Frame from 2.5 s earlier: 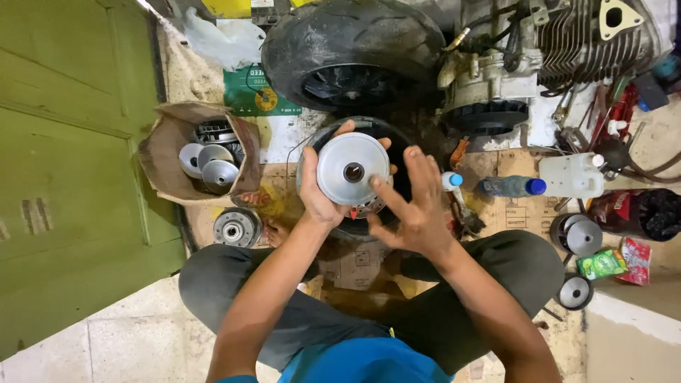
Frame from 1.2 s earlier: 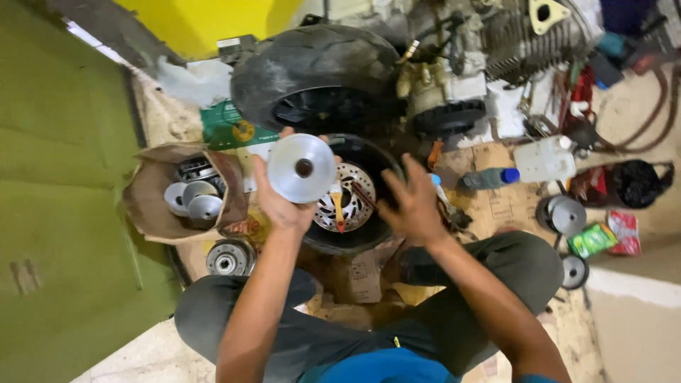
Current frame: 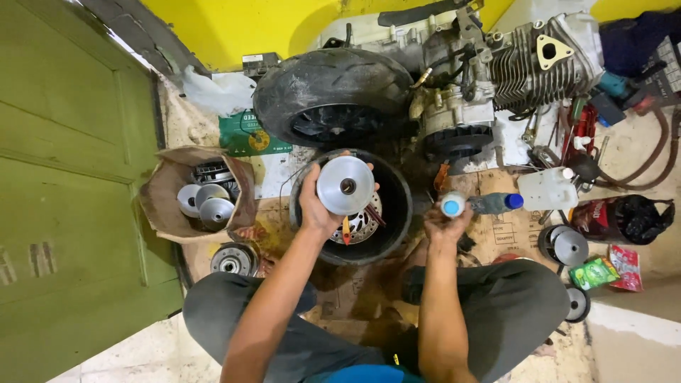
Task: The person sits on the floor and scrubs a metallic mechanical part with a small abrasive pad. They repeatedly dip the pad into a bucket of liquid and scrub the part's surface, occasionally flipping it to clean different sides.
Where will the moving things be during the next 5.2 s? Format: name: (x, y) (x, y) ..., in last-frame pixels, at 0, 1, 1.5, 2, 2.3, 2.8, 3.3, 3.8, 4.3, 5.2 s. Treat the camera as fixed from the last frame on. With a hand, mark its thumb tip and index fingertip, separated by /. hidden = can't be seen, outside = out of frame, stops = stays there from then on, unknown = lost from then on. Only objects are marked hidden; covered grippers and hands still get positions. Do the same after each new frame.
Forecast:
whitish squeeze bottle with light blue cap: (451, 206) (441, 191) (456, 197) (460, 203) (473, 200) (459, 193) (425, 207) (427, 202) stops
small dark reddish abrasive pad: (375, 216) (375, 216) (375, 216) (375, 216) (375, 216) (375, 216) (375, 216) (375, 216) (369, 206) (399, 195)
left hand: (314, 165)/(348, 151) (324, 173)/(353, 162) (310, 166)/(347, 161) (317, 164)/(345, 167) (324, 165)/(358, 161) (315, 160)/(340, 159) (305, 153)/(329, 155) (313, 150)/(336, 154) (308, 148)/(333, 154) (317, 162)/(348, 153)
right hand: (468, 200)/(452, 200) (404, 196)/(430, 169) (420, 208)/(452, 182) (427, 215)/(462, 187) (441, 202)/(473, 177) (457, 185)/(453, 188) (417, 214)/(432, 207) (380, 198)/(383, 195) (370, 208)/(370, 205) (398, 179)/(396, 182)

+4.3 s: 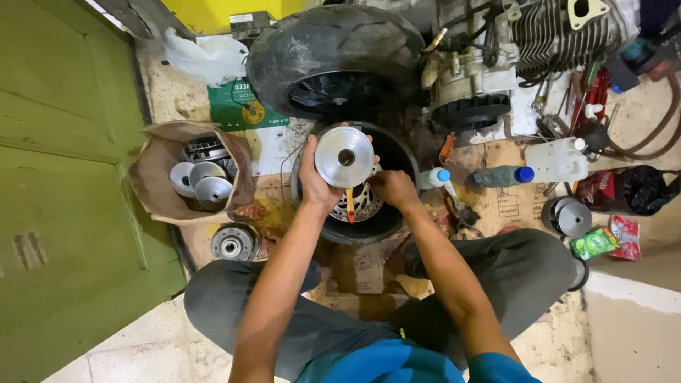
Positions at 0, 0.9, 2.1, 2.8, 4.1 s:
round silver metal pulley: (345, 156) (352, 161) (359, 169) (354, 159) (360, 172)
small dark reddish abrasive pad: (373, 182) (413, 173) (404, 181) (381, 182) hidden
left hand: (313, 122)/(341, 129) (322, 137)/(355, 126) (331, 134)/(360, 131) (320, 145)/(344, 123) (354, 151)/(364, 149)
right hand: (374, 184)/(373, 180) (410, 154)/(407, 158) (400, 184)/(399, 173) (379, 185)/(378, 178) (356, 162)/(366, 168)

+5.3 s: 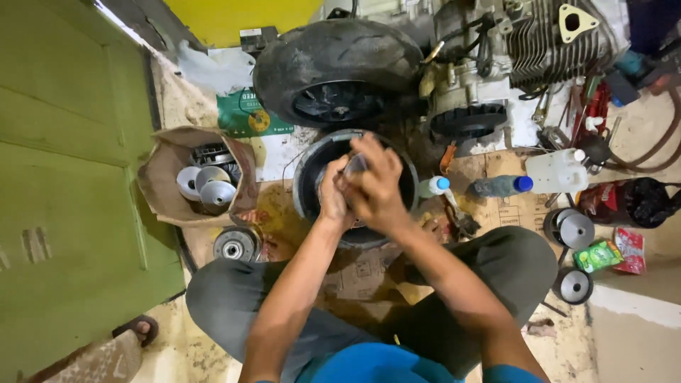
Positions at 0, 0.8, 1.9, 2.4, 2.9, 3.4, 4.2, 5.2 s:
round silver metal pulley: (354, 170) (359, 185) (352, 174) (350, 167) (359, 179) (350, 171) (350, 175) (343, 174)
small dark reddish abrasive pad: hidden hidden hidden hidden (371, 156) hidden hidden (348, 187)
left hand: (348, 153)/(360, 159) (354, 140)/(368, 150) (344, 138)/(352, 147) (337, 161)/(354, 137) (340, 162)/(357, 142) (337, 165)/(351, 163) (333, 164)/(350, 140) (334, 171)/(349, 143)
right hand: (342, 180)/(348, 181) (363, 151)/(367, 160) (347, 162)/(358, 168) (339, 177)/(347, 184) (365, 146)/(374, 152) (332, 182)/(344, 184) (350, 166)/(358, 170) (330, 191)/(342, 198)

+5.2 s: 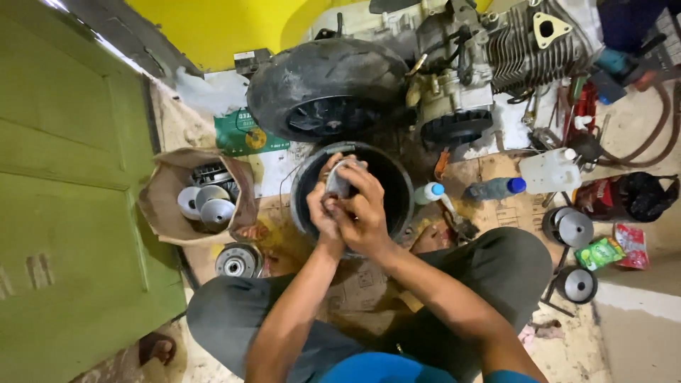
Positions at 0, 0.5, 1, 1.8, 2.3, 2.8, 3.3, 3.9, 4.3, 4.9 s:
round silver metal pulley: (338, 182) (353, 189) (347, 187) (341, 183) (343, 180) (338, 175) (338, 174) (342, 175) (326, 168) (342, 174)
small dark reddish abrasive pad: (343, 194) (364, 161) hidden hidden (349, 168) (347, 164) (382, 151) (363, 172) stops
left hand: (329, 179)/(343, 151) (336, 177)/(350, 153) (338, 168)/(345, 186) (334, 148)/(347, 160) (331, 160)/(344, 166) (310, 162)/(330, 139) (301, 165)/(331, 138) (305, 165)/(333, 137) (288, 162)/(317, 135) (298, 159)/(337, 134)
right hand: (326, 199)/(337, 205) (362, 159)/(369, 169) (344, 171)/(354, 169) (330, 196)/(345, 197) (338, 178)/(359, 188) (344, 164)/(356, 169) (384, 146)/(382, 150) (367, 173)/(364, 160) (361, 170)/(356, 167) (362, 168)/(364, 158)

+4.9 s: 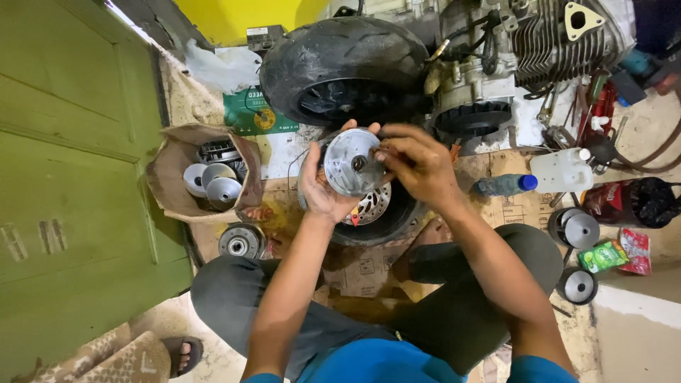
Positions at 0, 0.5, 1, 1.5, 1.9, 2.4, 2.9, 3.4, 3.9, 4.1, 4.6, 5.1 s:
round silver metal pulley: (354, 162) (356, 169) (353, 168) (359, 169) (359, 169) (357, 167) (362, 172) (364, 173) (361, 173) (354, 172) (357, 173) (365, 172)
small dark reddish abrasive pad: (375, 160) (362, 169) (355, 171) hidden hidden hidden hidden (374, 138) (363, 160) (359, 169) (372, 144) (376, 141)
left hand: (310, 144)/(351, 120) (333, 147)/(360, 134) (344, 134)/(367, 135) (356, 137)/(368, 137) (355, 139)/(366, 140) (348, 136)/(363, 136) (353, 141)/(361, 148) (351, 140)/(367, 134) (351, 150)/(364, 143) (350, 144)/(367, 134) (340, 153)/(355, 136) (349, 148)/(364, 132)
right hand: (376, 156)/(379, 146) (357, 168)/(374, 166) (344, 172)/(358, 181) (357, 157)/(363, 157) (351, 165)/(362, 166) (342, 180)/(351, 180) (362, 154)/(367, 152) (373, 136)/(381, 144) (352, 170)/(361, 166) (347, 181)/(355, 182) (371, 153)/(373, 145) (375, 142)/(380, 147)

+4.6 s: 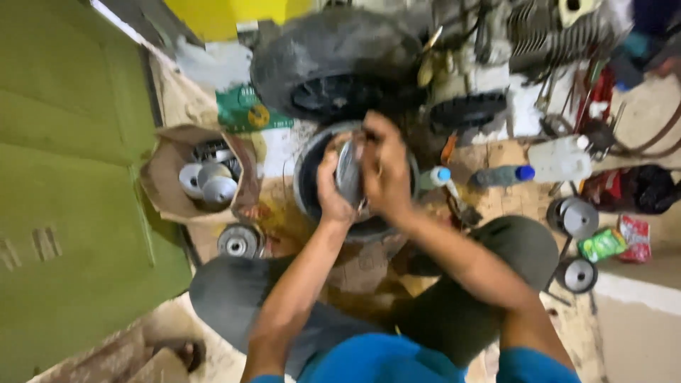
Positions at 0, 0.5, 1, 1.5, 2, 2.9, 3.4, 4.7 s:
small dark reddish abrasive pad: (364, 141) (368, 137) hidden hidden hidden (349, 180) hidden hidden
left hand: (332, 151)/(347, 133) (341, 146)/(355, 129) (343, 151)/(360, 133) (338, 159)/(356, 145) (334, 157)/(349, 139) (340, 164)/(354, 142) (337, 161)/(354, 143) (340, 147)/(356, 141)
right hand: (363, 150)/(365, 142) (367, 139)/(372, 144) (357, 153)/(365, 156) (333, 182)/(342, 176) (344, 171)/(349, 169) (362, 135)/(369, 140) (348, 171)/(349, 166) (351, 156)/(366, 155)

